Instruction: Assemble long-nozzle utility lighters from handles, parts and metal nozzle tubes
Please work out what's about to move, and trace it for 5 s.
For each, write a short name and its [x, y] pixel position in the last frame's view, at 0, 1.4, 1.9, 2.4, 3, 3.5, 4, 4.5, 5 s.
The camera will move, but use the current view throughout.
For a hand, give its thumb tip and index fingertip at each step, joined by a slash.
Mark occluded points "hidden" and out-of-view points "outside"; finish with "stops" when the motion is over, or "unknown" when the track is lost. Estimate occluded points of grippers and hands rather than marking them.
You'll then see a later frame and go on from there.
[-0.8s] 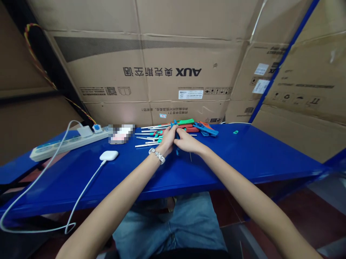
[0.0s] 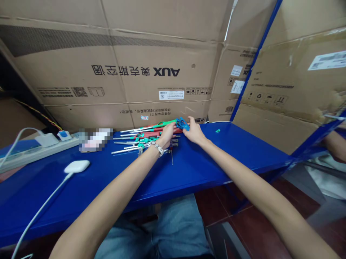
blue lighter handle shell half: [179, 122] [189, 129] hidden hidden hidden hidden hidden hidden hidden
blue lighter handle shell half: [185, 126] [193, 133] hidden hidden hidden hidden hidden hidden hidden
metal nozzle tube with inner parts: hidden hidden [156, 115] [149, 112] [141, 118] [143, 119] [145, 116] [150, 115] [152, 117]
left hand: [177, 122]/[178, 124] [148, 149]/[132, 150] [146, 140]/[140, 145] [162, 134]/[163, 141] [140, 132]/[138, 133] [145, 142]/[142, 131] [146, 137]/[141, 141] [145, 136]/[144, 133] [146, 135]/[144, 134]
right hand: [184, 130]/[187, 117] [166, 138]/[164, 138] [164, 123]/[163, 120] [150, 113]/[147, 113] [143, 122]/[140, 123] [147, 124]/[142, 124] [147, 126]/[142, 126] [150, 126]/[145, 124] [153, 126]/[147, 124]

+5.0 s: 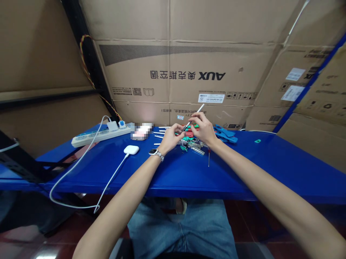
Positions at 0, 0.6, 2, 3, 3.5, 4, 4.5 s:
metal nozzle tube with inner parts: [194, 117] [195, 116] [183, 115] [185, 137] [185, 137] hidden hidden
left hand: [186, 133]/[184, 131] [189, 131]/[187, 130] [188, 128]/[185, 130] [184, 133]/[184, 136] [182, 134]/[182, 135] [182, 130]/[183, 133] [183, 141]/[183, 139]
right hand: [193, 125]/[188, 122] [193, 125]/[188, 123] [187, 132]/[186, 117] [192, 138]/[187, 135] [187, 141]/[189, 140] [190, 139]/[191, 138] [193, 133]/[190, 132]

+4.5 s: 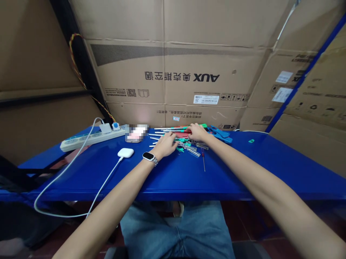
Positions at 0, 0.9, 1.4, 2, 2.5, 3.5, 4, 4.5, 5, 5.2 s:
red long-nozzle lighter: [182, 135] [178, 134] [181, 131] [182, 151] [184, 158] [189, 155] [189, 154] [192, 155] stops
small green nozzle collar: hidden [166, 134] [170, 130] [170, 137] [177, 141] [175, 123] [169, 119] [170, 122] [165, 121] hidden
left hand: [179, 143]/[179, 141] [178, 150]/[178, 144] [178, 149]/[177, 144] [170, 123]/[171, 132] [180, 128]/[186, 136] [174, 114]/[177, 122] [169, 114]/[168, 121] [168, 117]/[170, 122] [168, 119]/[164, 122] [160, 116]/[156, 119]
right hand: [189, 135]/[186, 133] [182, 136]/[184, 136] [188, 130]/[189, 132] [181, 137]/[182, 146] [173, 140]/[176, 145] [177, 136]/[174, 142] [176, 138]/[175, 145] [177, 140]/[176, 146] [176, 140]/[176, 147] [177, 142]/[177, 149]

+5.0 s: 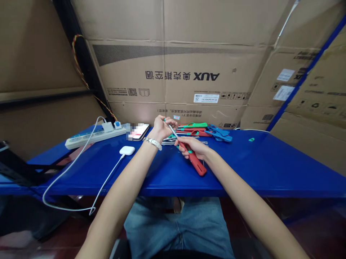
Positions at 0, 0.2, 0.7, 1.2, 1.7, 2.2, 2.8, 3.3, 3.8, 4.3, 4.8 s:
red long-nozzle lighter: [190, 153] [192, 154] [194, 146] [189, 148] [190, 148] [181, 133] [179, 133] [179, 133] [177, 134] [177, 132] [178, 131]
left hand: [168, 118]/[164, 121] [161, 115]/[157, 117] [175, 130]/[176, 131] [191, 141]/[184, 138] [191, 143]/[189, 139] [182, 133]/[180, 130] [181, 134]/[177, 131] [181, 134]/[177, 132] [181, 133]/[177, 133] [180, 131]/[179, 133] [181, 130]/[179, 132]
right hand: [176, 139]/[176, 145] [177, 140]/[177, 147] [194, 132]/[188, 129] [185, 132]/[184, 128] [184, 130]/[180, 132] [180, 136]/[177, 130] [179, 138]/[177, 130] [179, 139]/[177, 130] [179, 137]/[175, 132] [180, 132]/[176, 134] [181, 131]/[176, 131]

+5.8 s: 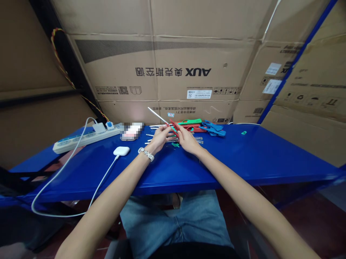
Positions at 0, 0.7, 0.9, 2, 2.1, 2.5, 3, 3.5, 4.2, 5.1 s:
red long-nozzle lighter: [176, 127] [176, 127] [175, 127] [175, 126] [176, 127] [177, 133] [176, 130] [174, 129] [175, 134] [175, 150]
left hand: [175, 126]/[171, 128] [178, 127]/[174, 127] [179, 127]/[176, 127] [178, 126]/[174, 126] [178, 126]/[174, 126] [177, 125]/[174, 124] [176, 127]/[173, 123] [174, 128]/[171, 123] [166, 122]/[161, 134] [181, 152]/[179, 149]
right hand: [178, 131]/[172, 124] [177, 133]/[174, 121] [179, 132]/[174, 121] [176, 131]/[176, 130] [176, 131]/[177, 130] [177, 132]/[177, 124] [179, 133]/[178, 136] [178, 133]/[178, 135] [177, 138]/[180, 134] [192, 143]/[194, 142]

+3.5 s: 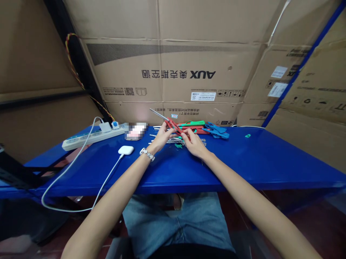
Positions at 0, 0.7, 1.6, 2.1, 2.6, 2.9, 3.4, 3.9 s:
red long-nozzle lighter: [178, 130] [179, 135] [178, 150] [180, 152] stops
small red screwdriver: [202, 162] [202, 162] [202, 162] [203, 157] [204, 153] [202, 149] [201, 150] [199, 133]
left hand: [178, 129]/[175, 124] [170, 123]/[164, 135] [184, 153]/[182, 150] [187, 155]/[187, 151] [189, 154]/[187, 151] [187, 147]/[187, 147] [187, 146]/[189, 145] [187, 142]/[190, 141]
right hand: [181, 134]/[181, 136] [180, 139]/[183, 135] [195, 145]/[197, 143] [196, 145]/[203, 150] [207, 154]/[203, 153] [202, 152]/[202, 154] [199, 154]/[199, 155] [195, 133]/[193, 133]

